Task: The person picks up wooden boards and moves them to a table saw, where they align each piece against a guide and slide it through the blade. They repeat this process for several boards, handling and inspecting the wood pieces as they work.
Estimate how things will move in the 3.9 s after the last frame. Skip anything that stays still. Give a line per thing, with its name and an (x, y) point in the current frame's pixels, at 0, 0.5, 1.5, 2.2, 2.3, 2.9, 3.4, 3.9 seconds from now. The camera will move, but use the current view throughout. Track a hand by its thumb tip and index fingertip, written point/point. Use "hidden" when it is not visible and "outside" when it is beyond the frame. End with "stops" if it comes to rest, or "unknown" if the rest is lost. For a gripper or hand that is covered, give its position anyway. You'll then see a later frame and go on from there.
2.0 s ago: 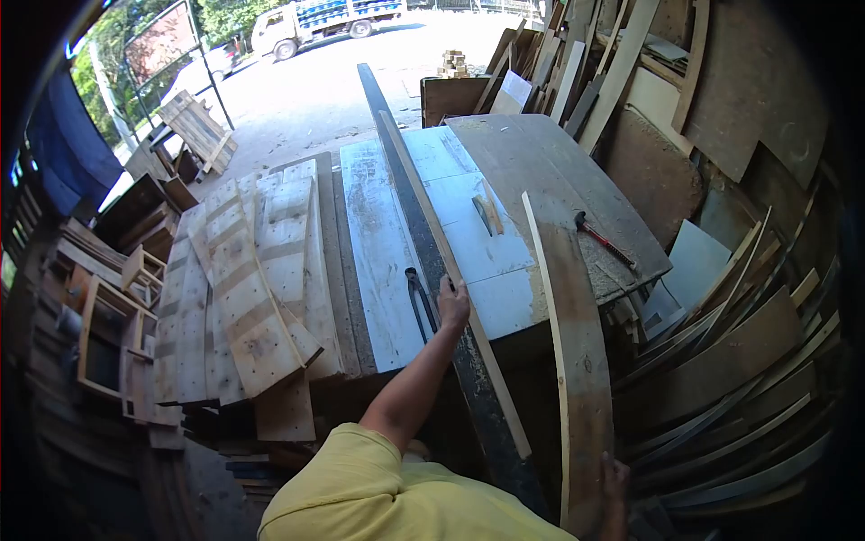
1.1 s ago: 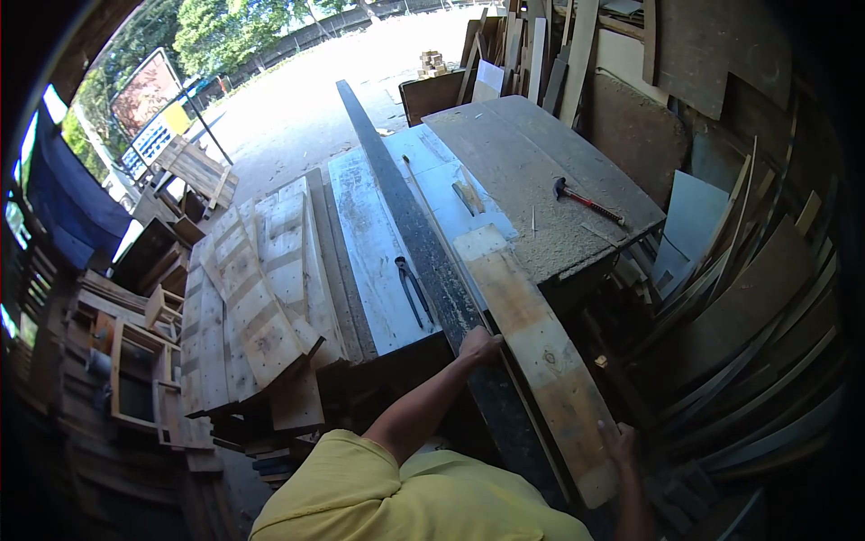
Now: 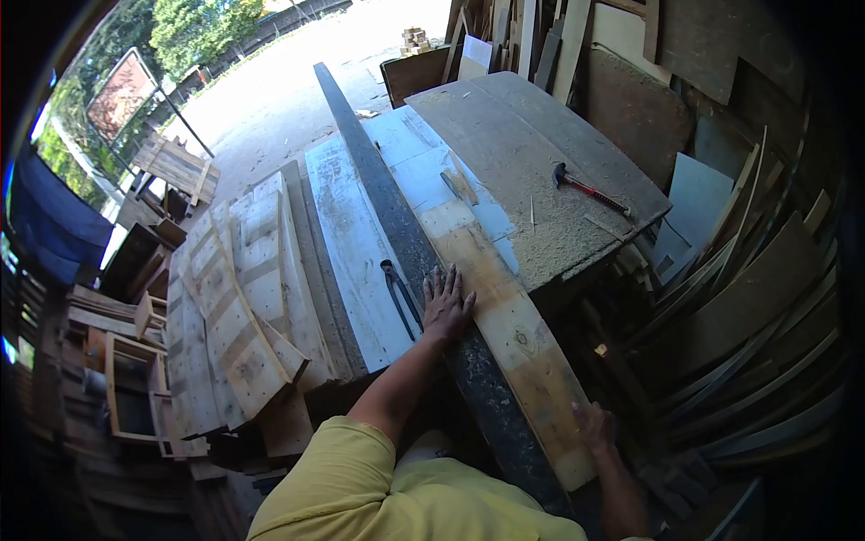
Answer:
pale stained wooden plank: (511, 335) (496, 306) (465, 253) (453, 237) (451, 233) (442, 212) (435, 200) (427, 189)
left hand: (473, 295)/(456, 270) (473, 295)/(456, 271) (470, 294)/(456, 271) (456, 254)/(453, 236) (453, 247)/(452, 229) (438, 221)/(435, 206) (430, 207)/(427, 193) (424, 192)/(418, 179)
right hand: (574, 406)/(589, 414) (557, 375)/(575, 386) (520, 301)/(536, 313) (556, 347)/(553, 345) (555, 342)/(552, 337) (533, 306)/(531, 304) (520, 285)/(518, 285) (505, 263)/(506, 263)

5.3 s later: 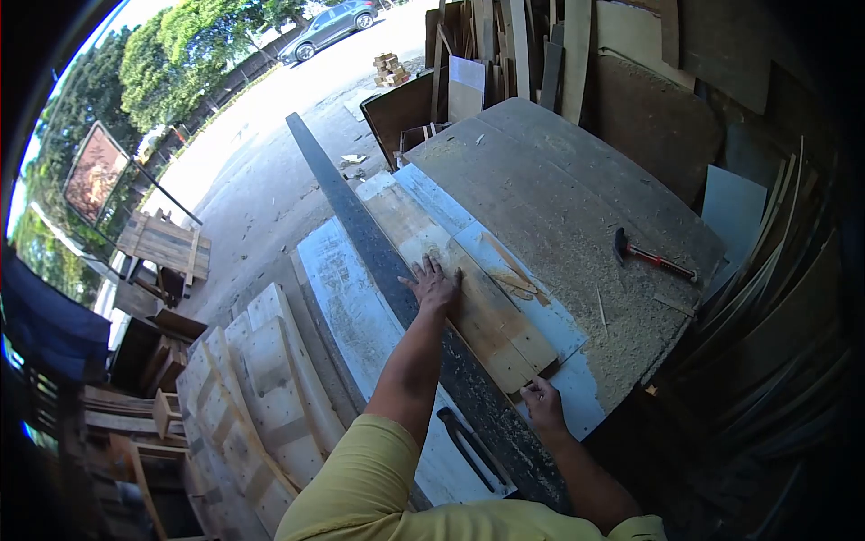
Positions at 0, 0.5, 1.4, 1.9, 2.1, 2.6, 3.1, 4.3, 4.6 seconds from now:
pale stained wooden plank: (453, 281) (447, 272) (427, 246) (414, 243) (410, 237) (423, 241) (467, 379) outside outside
long thin wooden strip: hidden hidden hidden hidden (462, 340) (420, 312) (424, 369) stops
right hand: (520, 390)/(523, 384) (506, 372)/(510, 369) (474, 338)/(477, 336) (473, 332)/(482, 325) (479, 318)/(483, 313) (494, 303)/(498, 291) (552, 521)/(556, 502) outside outside

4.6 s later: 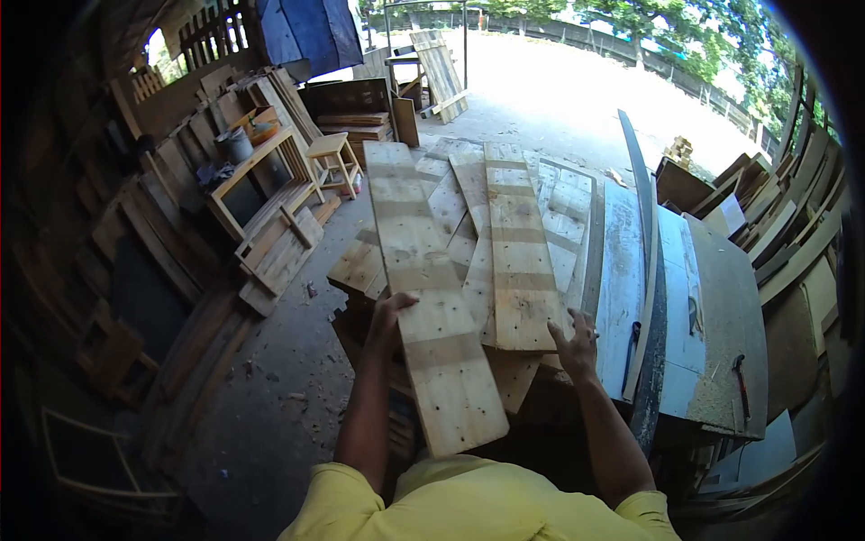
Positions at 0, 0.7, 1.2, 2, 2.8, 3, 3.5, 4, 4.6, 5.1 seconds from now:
pale stained wooden plank: (426, 291) (407, 276) (418, 255) stops
wooden plank with brown stripes: (520, 250) (522, 246) (543, 259) (552, 287) (595, 249) (581, 246) (586, 256) (634, 316) (791, 299) (747, 398)
left hand: (411, 299)/(418, 283) (393, 280)/(399, 276) (399, 237)/(386, 239) (525, 318)/(528, 324) (518, 224)/(573, 234) (547, 230)/(566, 226) (557, 262)/(569, 247) (616, 316)/(609, 270) (790, 306)/(781, 290) (752, 385)/(743, 382)
right hand: (553, 322)/(574, 309) (546, 293)/(547, 306) (574, 319)/(572, 331) (586, 351)/(572, 355) (683, 259)/(633, 265) (681, 253)/(623, 266) (664, 270)/(631, 274) (677, 408)/(681, 379) (778, 442)/(791, 430) (694, 532)/(690, 540)

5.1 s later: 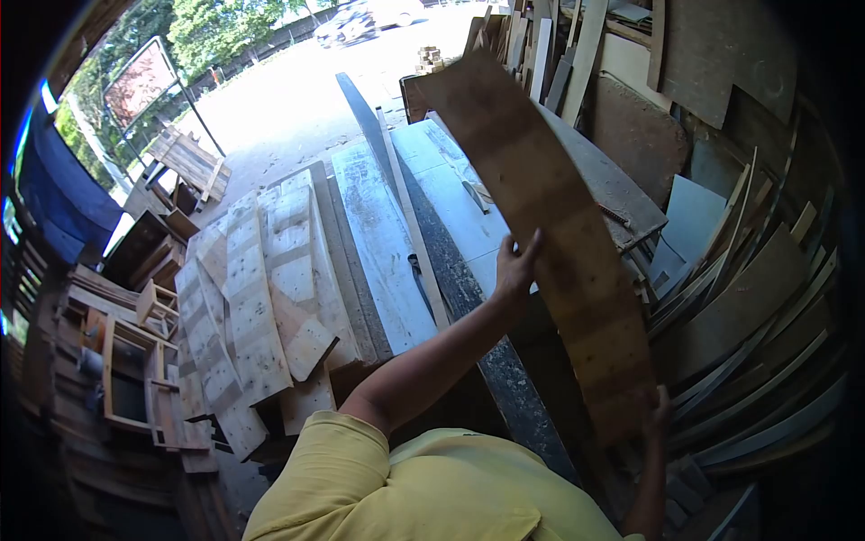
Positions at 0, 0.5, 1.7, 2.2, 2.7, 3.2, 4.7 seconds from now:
wooden plank with brown stripes: (561, 237) (549, 353) (528, 322) (530, 318) (519, 307) (509, 289) (493, 243)
left hand: (537, 229)/(534, 230) (539, 326)/(519, 327) (543, 310)/(545, 289) (527, 307)/(531, 284) (470, 282)/(454, 248) (467, 297)/(456, 251) (467, 297)/(456, 251)
right hand: (639, 392)/(648, 395) (620, 438)/(626, 446) (602, 410)/(611, 420) (597, 401)/(608, 410) (588, 384)/(598, 396) (577, 363)/(589, 372) (543, 317)/(554, 305)

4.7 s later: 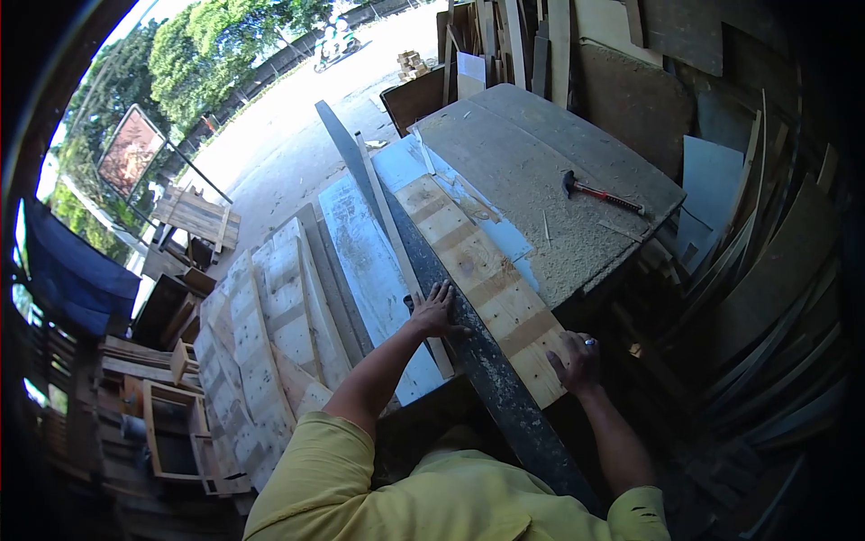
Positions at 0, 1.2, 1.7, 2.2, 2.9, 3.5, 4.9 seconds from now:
wooden plank with brown stripes: (484, 277) (456, 241) (443, 227) (429, 216) (427, 211) (419, 199) (406, 179)
right hand: (550, 353)/(563, 335) (511, 308)/(520, 297) (492, 284)/(502, 274) (492, 273)/(502, 259) (486, 300)/(491, 302) (466, 276)/(472, 278) (432, 240)/(438, 242)

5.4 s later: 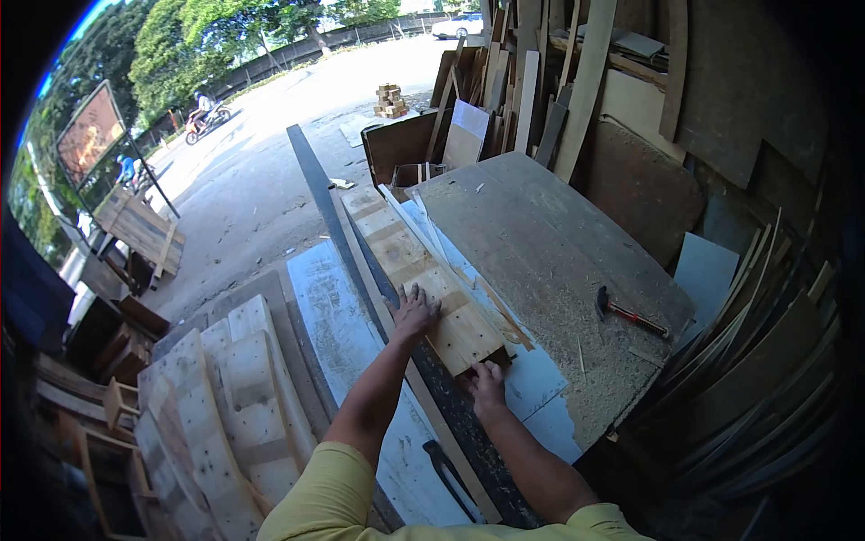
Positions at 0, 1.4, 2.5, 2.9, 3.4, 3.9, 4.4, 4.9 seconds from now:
wooden plank with brown stripes: (419, 277) (671, 429) (676, 411) (644, 478) (592, 509) (576, 493) (564, 484) (568, 485)
long thin wooden strip: (396, 341) (396, 341) (411, 370) (492, 430) (524, 478) (460, 389) stops
left hand: (437, 303)/(415, 288) (641, 434)/(642, 403) (425, 384)/(404, 382) (520, 463)/(511, 460) outside (504, 432)/(487, 407) (495, 430)/(476, 402) (493, 428)/(475, 401)

